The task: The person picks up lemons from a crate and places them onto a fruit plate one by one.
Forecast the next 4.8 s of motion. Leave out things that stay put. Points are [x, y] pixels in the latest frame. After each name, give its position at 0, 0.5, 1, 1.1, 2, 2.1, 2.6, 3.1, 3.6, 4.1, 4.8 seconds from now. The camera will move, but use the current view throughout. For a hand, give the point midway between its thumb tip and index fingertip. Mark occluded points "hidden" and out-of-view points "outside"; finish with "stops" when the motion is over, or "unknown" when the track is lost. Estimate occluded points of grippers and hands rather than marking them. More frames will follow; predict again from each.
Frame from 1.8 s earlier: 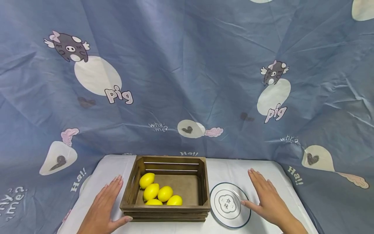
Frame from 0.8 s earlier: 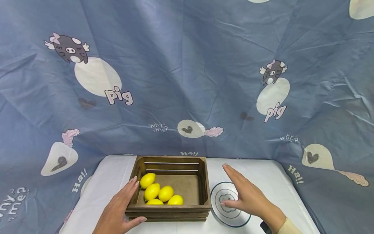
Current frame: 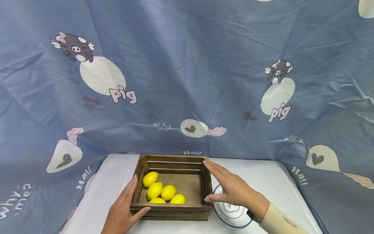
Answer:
left hand: [141, 194] [141, 195] [143, 197] [143, 198] [143, 196] [143, 197] [143, 204] [140, 206] stops
right hand: [201, 180] [190, 176] [184, 179] [183, 179] [173, 187] [172, 188] [169, 187] [167, 189] [165, 187] [164, 189] [163, 193]

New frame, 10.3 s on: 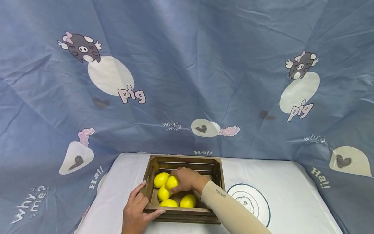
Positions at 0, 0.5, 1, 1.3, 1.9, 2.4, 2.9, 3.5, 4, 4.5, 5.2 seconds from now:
yellow lemon: [172, 183] [171, 181] [170, 177] [168, 172] [168, 166] [168, 162] [170, 160] [170, 160] [170, 160] [170, 159] [178, 156]
right hand: [167, 185] [165, 182] [164, 179] [162, 173] [162, 166] [163, 163] [164, 160] [164, 160] [164, 160] [163, 159] [170, 156]

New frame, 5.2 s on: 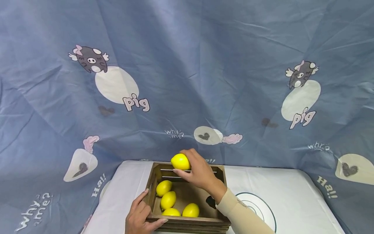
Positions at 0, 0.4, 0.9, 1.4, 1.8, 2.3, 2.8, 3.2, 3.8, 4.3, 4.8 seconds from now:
yellow lemon: [181, 162] [185, 169] [192, 180] [206, 192] [219, 190] [243, 189] [251, 195] [252, 201] [250, 208] stops
right hand: [173, 163] [177, 169] [184, 180] [196, 192] [210, 190] [233, 188] [242, 193] [244, 199] [243, 208] stops

